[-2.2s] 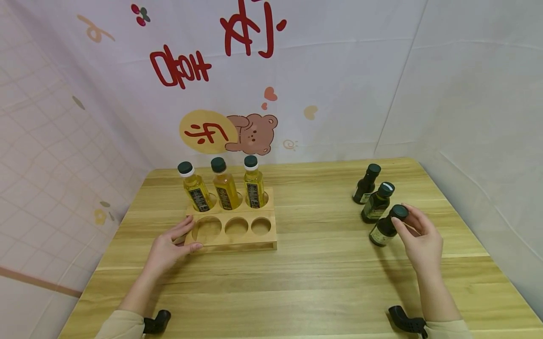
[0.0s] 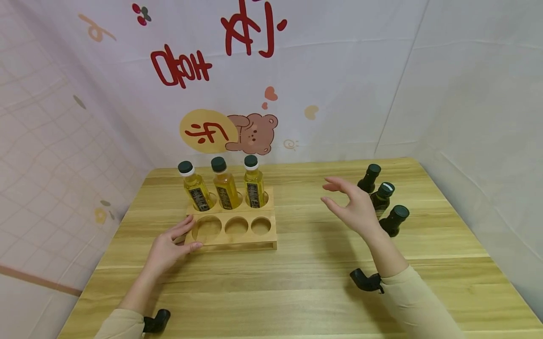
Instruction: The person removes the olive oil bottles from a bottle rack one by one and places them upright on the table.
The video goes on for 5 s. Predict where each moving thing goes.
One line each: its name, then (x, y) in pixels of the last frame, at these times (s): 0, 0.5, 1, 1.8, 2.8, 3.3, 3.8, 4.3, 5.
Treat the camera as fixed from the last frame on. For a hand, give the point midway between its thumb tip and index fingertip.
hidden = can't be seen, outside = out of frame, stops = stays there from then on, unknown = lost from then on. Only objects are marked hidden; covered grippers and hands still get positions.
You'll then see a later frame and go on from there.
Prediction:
yellow oil bottle with white collar: (255, 185) (255, 185) (255, 185) (255, 185) (253, 185) (255, 185) (273, 176) (304, 183) (331, 183)
right hand: (325, 190) (295, 184) (277, 174) (254, 163) (245, 162) (248, 161) (272, 150) (306, 158) (337, 157)

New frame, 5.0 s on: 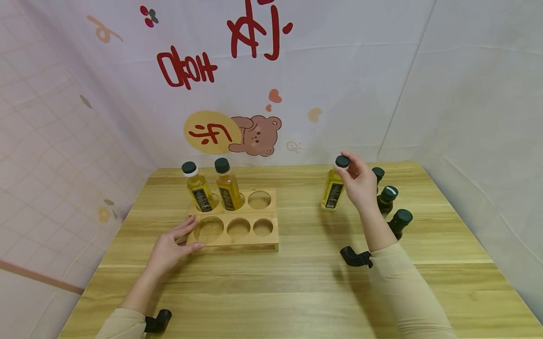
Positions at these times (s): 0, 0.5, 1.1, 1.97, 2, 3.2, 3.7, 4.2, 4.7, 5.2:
right hand: (340, 160) (345, 158) (352, 155) (354, 154) (355, 154) (292, 170) (252, 171) (231, 170) (222, 166) (220, 165)

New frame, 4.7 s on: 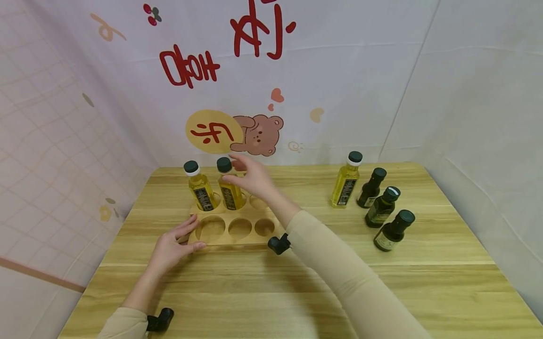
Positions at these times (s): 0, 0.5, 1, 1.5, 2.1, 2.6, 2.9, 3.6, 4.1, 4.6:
amber oil bottle with green cap: (230, 187) (230, 187) (232, 189) (236, 181) (269, 183) (305, 194) (320, 199) (346, 201) (351, 202) (354, 201)
right hand: (224, 165) (222, 164) (223, 166) (231, 156) (268, 158) (308, 172) (324, 176) (354, 178) (360, 180) (365, 179)

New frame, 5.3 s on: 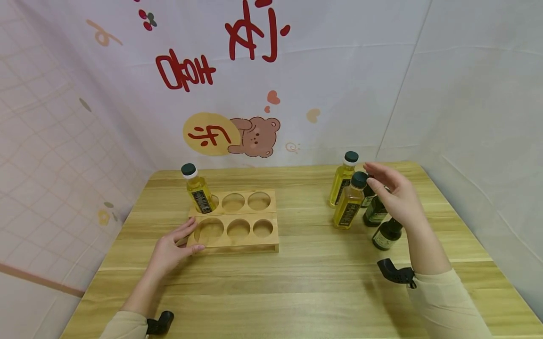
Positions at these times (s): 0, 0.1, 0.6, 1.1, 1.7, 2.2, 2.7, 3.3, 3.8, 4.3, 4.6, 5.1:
right hand: (368, 172) (368, 172) (338, 181) (284, 193) (238, 197) (208, 184) (201, 174) (195, 172) (189, 173) stops

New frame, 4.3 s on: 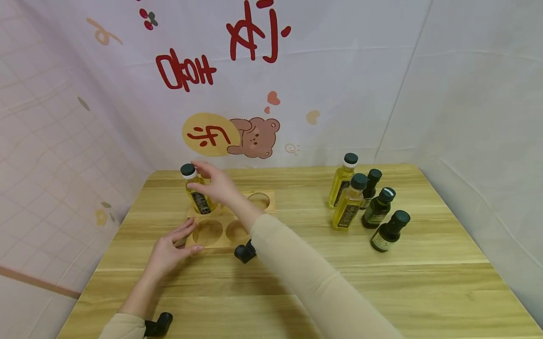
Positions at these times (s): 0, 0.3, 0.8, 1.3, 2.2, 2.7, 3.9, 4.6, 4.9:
yellow oil bottle with white collar: (198, 192) (198, 192) (198, 193) (200, 195) (218, 191) (251, 193) (334, 216) (352, 222) (358, 223)
right hand: (188, 173) (186, 172) (184, 173) (187, 175) (208, 169) (244, 171) (340, 194) (362, 201) (368, 202)

